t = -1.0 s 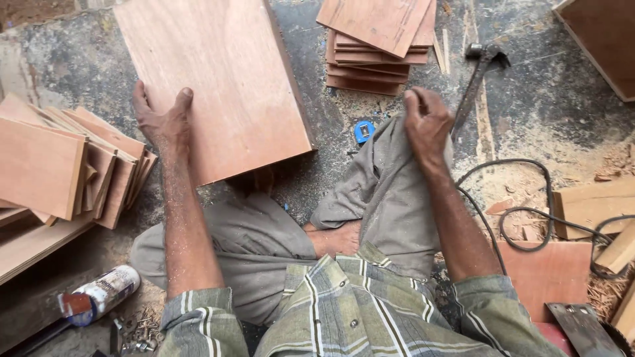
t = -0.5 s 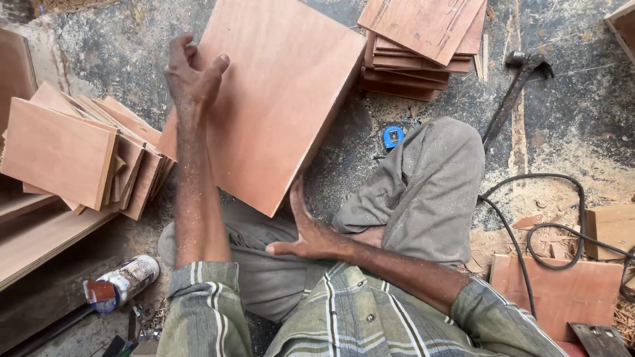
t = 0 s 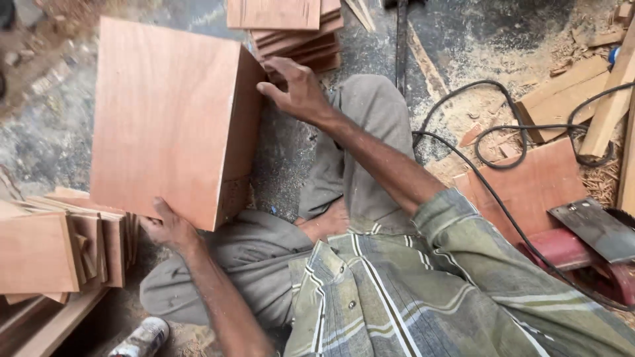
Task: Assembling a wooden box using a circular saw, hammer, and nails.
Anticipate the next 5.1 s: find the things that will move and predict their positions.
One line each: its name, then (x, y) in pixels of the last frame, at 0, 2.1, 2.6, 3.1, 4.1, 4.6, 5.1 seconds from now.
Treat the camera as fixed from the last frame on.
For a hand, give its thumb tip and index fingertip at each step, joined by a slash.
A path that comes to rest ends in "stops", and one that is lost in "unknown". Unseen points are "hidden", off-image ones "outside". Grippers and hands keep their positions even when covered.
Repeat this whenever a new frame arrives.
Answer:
plywood box: (174, 124) (235, 136) (171, 109) (190, 132) hidden hidden hidden
red circular saw: (585, 248) (585, 248) (504, 169) (434, 101) (232, 190) (221, 189) (212, 205)
left hand: (154, 200)/(137, 206) (132, 196)/(149, 195) (109, 200)/(128, 177) (162, 219)/(179, 189) unknown

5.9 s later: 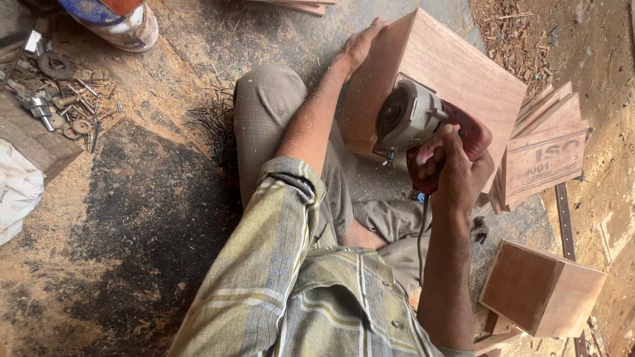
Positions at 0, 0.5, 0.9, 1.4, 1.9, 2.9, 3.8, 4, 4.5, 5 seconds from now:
plywood box: (442, 89) (437, 103) (419, 126) (418, 121) (412, 139) (397, 107) (369, 106) (389, 116) (414, 77) (402, 28)
red circular saw: (429, 127) (437, 104) (444, 74) (462, 36) (488, 70) (461, 343) (458, 319) stops
left hand: (379, 22)/(385, 21) (374, 18)/(378, 22) (368, 21)/(377, 29) (371, 22)/(370, 23) (366, 33)/(370, 37) (399, 63)/(381, 29) (314, 61)/(323, 72) (316, 68)/(328, 78) (314, 23)/(326, 30) (330, 43)/(333, 51)
right hand: (449, 126)/(446, 133) (460, 101)/(458, 105) (469, 62)/(465, 65) (483, 18)/(480, 24) (518, 51)/(509, 61) outside (463, 235)/(459, 234) (464, 177)/(457, 185) (557, 105)/(565, 92) (471, 97)/(443, 107)

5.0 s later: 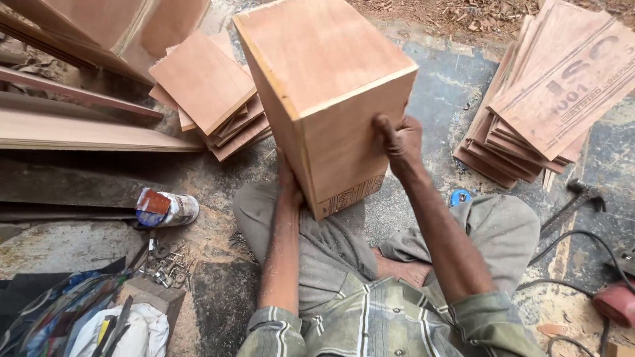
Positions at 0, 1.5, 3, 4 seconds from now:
plywood box: (327, 99) (373, 131) (367, 130) (367, 130)
left hand: (289, 150)/(302, 146) (312, 200)/(298, 202) (342, 213)/(329, 211) (340, 216)/(326, 207)
right hand: (383, 118)/(386, 129) (329, 181)/(339, 162) (368, 216)/(371, 219) (369, 206)/(372, 211)

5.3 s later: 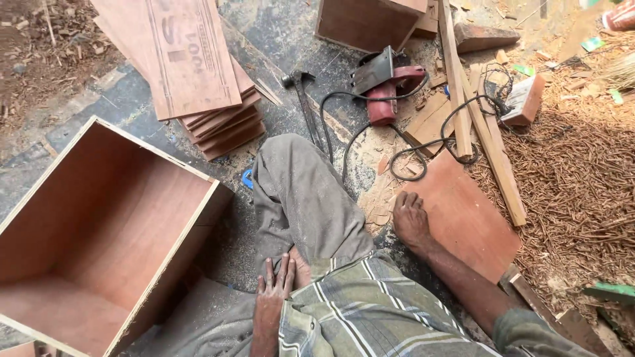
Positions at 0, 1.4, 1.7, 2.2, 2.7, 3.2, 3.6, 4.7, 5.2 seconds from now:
plywood panel: (461, 213) (233, 186) (250, 190) (197, 179) (132, 268) (109, 260) (115, 251) (152, 242) (138, 265)
left hand: (305, 295)/(291, 258) (238, 161)/(187, 115) (242, 153)/(224, 109) (85, 178)/(71, 189) outside (48, 335)/outside (124, 350)/(86, 348) outside outside
right hand: (401, 215)/(406, 195) (275, 136)/(266, 123) (282, 158)/(282, 131) (292, 187)/(289, 176) (195, 194)/(190, 184) (182, 197)/(177, 180) (206, 201)/(193, 186) (213, 177)/(201, 179) (256, 193)/(242, 192)

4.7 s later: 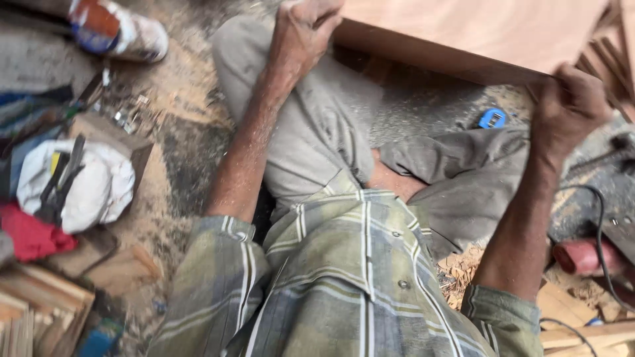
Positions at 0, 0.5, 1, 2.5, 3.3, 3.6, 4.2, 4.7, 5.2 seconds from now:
plywood panel: (476, 28) (441, 14) (441, 14) (441, 14) (441, 6) outside outside outside outside
claw hammer: (605, 157) (605, 157) (605, 157) (628, 118) (538, 136) (510, 150) (532, 144) (564, 102) (573, 111)
small nail: hidden hidden hidden (507, 59) hidden hidden (492, 52) stops
left hand: (340, 14)/(338, 4) (233, 122)/(224, 119) (215, 115)/(223, 112) (498, 61)/(515, 40) (477, 64)/(492, 34) (465, 56)/(482, 34) (464, 51)/(482, 32) (464, 46)/(484, 29) (456, 41)/(475, 21)
right hand: (558, 86)/(561, 71) (507, 133)/(511, 116) (608, 197)/(610, 194) (585, 150)/(617, 146) (513, 168)/(514, 167) (499, 151)/(511, 144) (514, 170)/(500, 166) (547, 132)/(524, 133) (548, 136)/(530, 133)

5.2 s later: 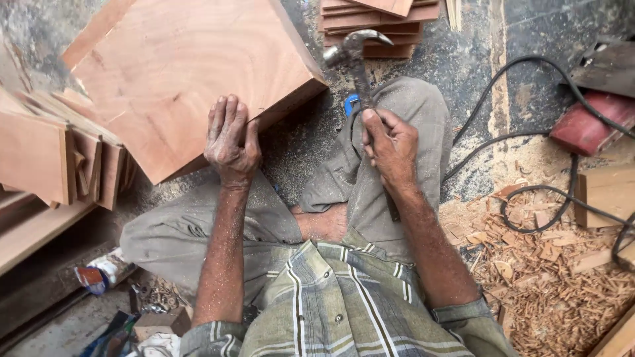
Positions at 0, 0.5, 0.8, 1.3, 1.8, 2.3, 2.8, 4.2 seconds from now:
plywood panel: (193, 69) (203, 97) (200, 87) (205, 99) (206, 90) (188, 68) stops
claw hammer: (362, 84) (322, 127) (283, 75) (287, 95) (350, 122) (349, 149) (348, 160) (348, 155)
left hand: (249, 118)/(240, 102) (267, 111)/(254, 95) (267, 108)/(255, 93) (271, 113)/(259, 98) (253, 125)/(245, 111) (188, 183)/(164, 176) (198, 255)/(207, 249) (208, 258)/(200, 258)
right hand: (367, 116)/(360, 120) (329, 174)/(340, 145) (307, 122)/(313, 98) (310, 133)/(317, 107) (359, 153)/(362, 142) (362, 169)/(375, 150) (360, 178)/(375, 161) (361, 176)/(375, 157)

